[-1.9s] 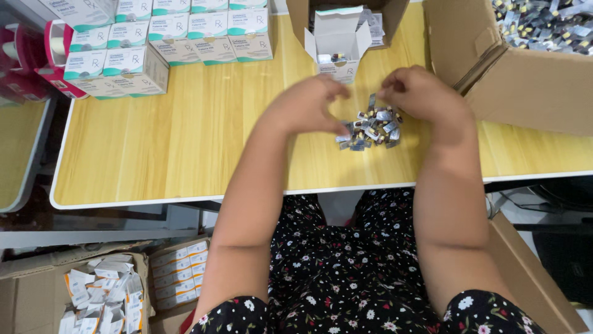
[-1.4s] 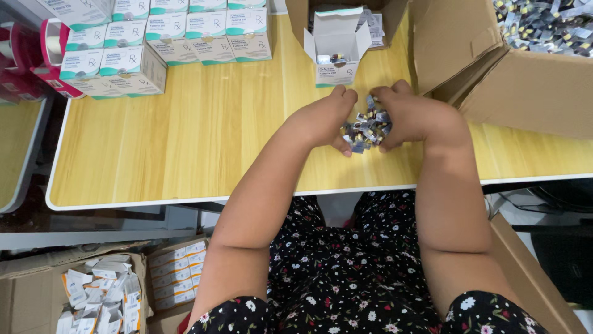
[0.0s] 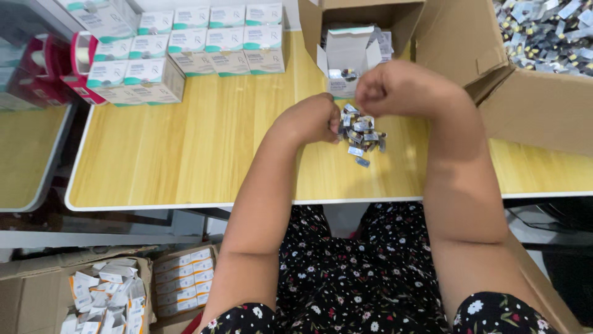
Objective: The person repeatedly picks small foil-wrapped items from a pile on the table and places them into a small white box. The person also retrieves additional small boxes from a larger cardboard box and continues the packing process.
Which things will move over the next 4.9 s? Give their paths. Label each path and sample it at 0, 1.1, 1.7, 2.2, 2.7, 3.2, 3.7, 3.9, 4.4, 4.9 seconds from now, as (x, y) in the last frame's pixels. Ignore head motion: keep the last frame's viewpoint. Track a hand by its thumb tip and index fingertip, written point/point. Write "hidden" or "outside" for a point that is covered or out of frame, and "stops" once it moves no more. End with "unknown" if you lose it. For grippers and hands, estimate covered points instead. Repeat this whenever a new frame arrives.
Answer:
left hand: (333, 143)/(330, 131) (334, 110)/(342, 98) (326, 138)/(323, 119) (326, 123)/(326, 119) (327, 59)/(320, 53) (328, 112)/(334, 100) (329, 121)/(335, 112) (328, 121)/(330, 114) (330, 66)/(329, 58) (317, 139)/(319, 124)
right hand: (366, 113)/(366, 108) (378, 118)/(371, 113) (357, 87)/(356, 81) (355, 120)/(354, 114) (355, 75)/(354, 71) (353, 110)/(355, 95) (351, 90)/(350, 90) (360, 58)/(369, 33) (347, 114)/(353, 107) (342, 113)/(346, 108)

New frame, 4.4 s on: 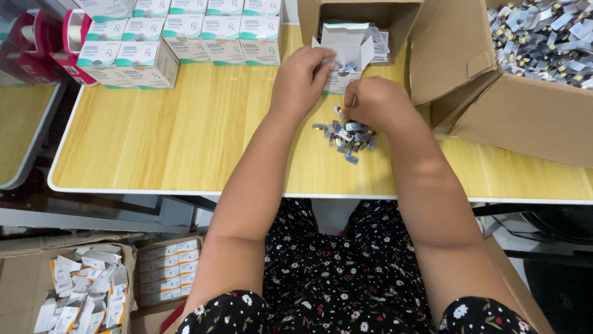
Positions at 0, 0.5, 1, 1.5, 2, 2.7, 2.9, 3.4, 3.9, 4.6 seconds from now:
single foil-wrapped capsule: (368, 106) (368, 106) (368, 106) (371, 107) (347, 41) hidden hidden hidden hidden hidden
left hand: (333, 66)/(333, 57) (315, 138)/(317, 123) (321, 114)/(323, 113) (333, 71)/(333, 55) (335, 138)/(337, 125) (339, 69)/(339, 56) (328, 133)/(331, 113) (331, 126)/(331, 111) (334, 93)/(331, 81) (318, 140)/(313, 129)
right hand: (346, 116)/(352, 109) (341, 114)/(345, 109) (373, 56)/(376, 39) (377, 109)/(374, 102) (359, 61)/(380, 30) (363, 138)/(361, 126) (359, 130)/(355, 122) (352, 121)/(349, 109) (345, 123)/(343, 118) (345, 128)/(348, 119)

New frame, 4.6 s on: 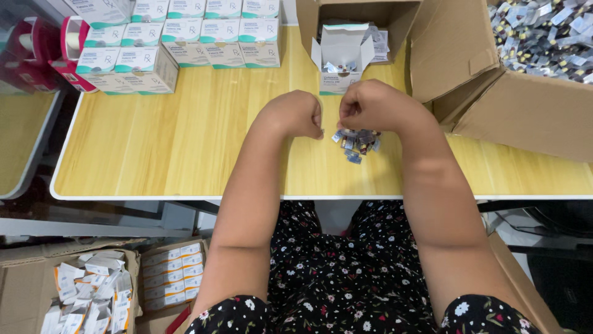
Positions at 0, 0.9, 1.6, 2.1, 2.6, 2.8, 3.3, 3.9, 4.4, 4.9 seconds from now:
left hand: (315, 139)/(310, 128) (346, 115)/(350, 106) (348, 90)/(347, 74) (339, 101)/(334, 98) (335, 111)/(332, 108) (339, 100)/(334, 97) (336, 109)/(343, 100) (333, 122)/(333, 116) (329, 61)/(330, 51) (326, 137)/(329, 123)
right hand: (342, 127)/(345, 118) (359, 64)/(364, 52) (360, 128)/(357, 120) (362, 64)/(371, 43) (358, 126)/(357, 116) (353, 129)/(354, 119) (355, 132)/(352, 127) (357, 69)/(363, 55) (345, 135)/(352, 122) (369, 62)/(385, 29)

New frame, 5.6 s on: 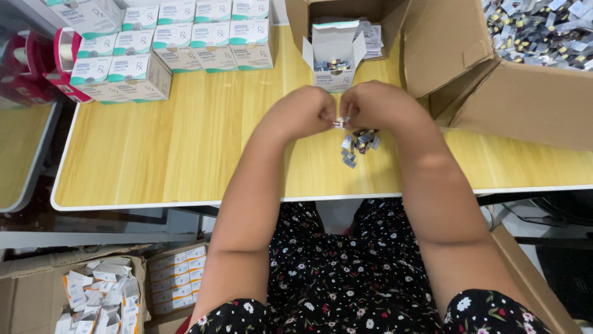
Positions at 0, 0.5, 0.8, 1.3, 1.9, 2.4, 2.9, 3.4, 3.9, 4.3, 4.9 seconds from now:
pile of foil-wrapped capsules: (359, 144) (359, 144) (359, 144) (359, 144) (354, 141) (351, 130) (357, 133) stops
left hand: (327, 127)/(327, 122) (326, 60)/(321, 43) (328, 119)/(334, 109) (339, 121)/(341, 117) (337, 145)/(341, 107) (341, 147)/(337, 118) (333, 129)/(327, 122) (327, 55)/(322, 40) (325, 131)/(331, 114) (333, 113)/(338, 112) (339, 116)/(341, 107)
right hand: (351, 131)/(347, 116) (351, 123)/(353, 112) (357, 123)/(358, 115) (354, 91)/(352, 79) (368, 149)/(356, 129) (357, 122)/(356, 114) (354, 70)/(361, 33) (353, 116)/(341, 110) (359, 63)/(362, 35) (369, 116)/(358, 108) (361, 118)/(355, 109)

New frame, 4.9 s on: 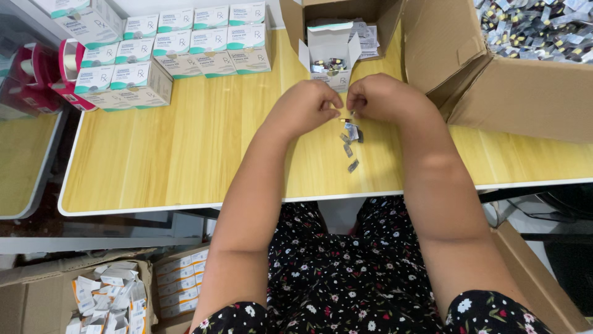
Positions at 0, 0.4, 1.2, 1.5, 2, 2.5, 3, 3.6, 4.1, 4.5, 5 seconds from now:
single foil-wrapped capsule: (353, 166) (353, 166) (353, 166) (353, 166) (353, 166) (353, 166) (353, 166) (353, 166) (360, 167) (357, 157) (334, 63)
single foil-wrapped capsule: (347, 150) (347, 150) (347, 150) (347, 150) (347, 150) (347, 150) (347, 150) (321, 63) hidden hidden hidden
left hand: (336, 115)/(337, 106) (336, 121)/(338, 118) (327, 77)/(327, 59) (322, 126)/(321, 118) (340, 141)/(341, 134) (328, 88)/(328, 78) (336, 155)/(345, 139) (322, 77)/(319, 58) (352, 177)/(337, 154) (354, 161)/(345, 151) (327, 71)/(324, 60)
right hand: (358, 117)/(352, 108) (354, 107)/(353, 102) (353, 128)/(352, 121) (348, 118)/(347, 114) (350, 96)/(350, 88) (353, 140)/(360, 126) (346, 67)/(361, 52) (375, 139)/(373, 124) (351, 70)/(367, 29) (348, 72)/(352, 56) (350, 64)/(354, 50)

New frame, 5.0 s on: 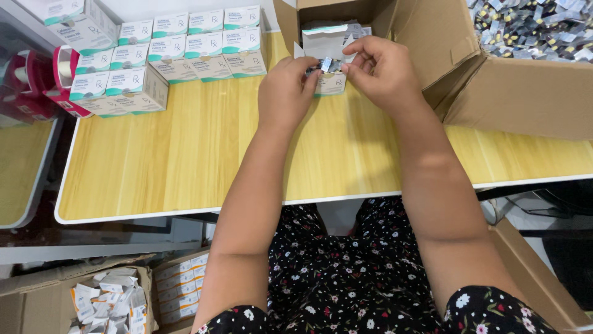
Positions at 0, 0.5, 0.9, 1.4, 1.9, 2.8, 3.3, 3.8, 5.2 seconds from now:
handful of foil-wrapped capsules: hidden hidden hidden (524, 29) outside (310, 116) (325, 126) stops
left hand: (320, 73)/(317, 63) (354, 86)/(353, 82) (366, 98)/(368, 95) (361, 100)/(361, 96) (346, 86)/(344, 82) (302, 132)/(299, 110) (300, 121)/(302, 106) (300, 103)/(307, 96) (311, 97)/(310, 95)
right hand: (343, 65)/(346, 52) outside (479, 72)/(481, 37) (502, 39)/(511, 15) outside (310, 127)/(300, 107) (322, 105)/(312, 98) (338, 100)/(331, 92) (351, 61)/(357, 52)

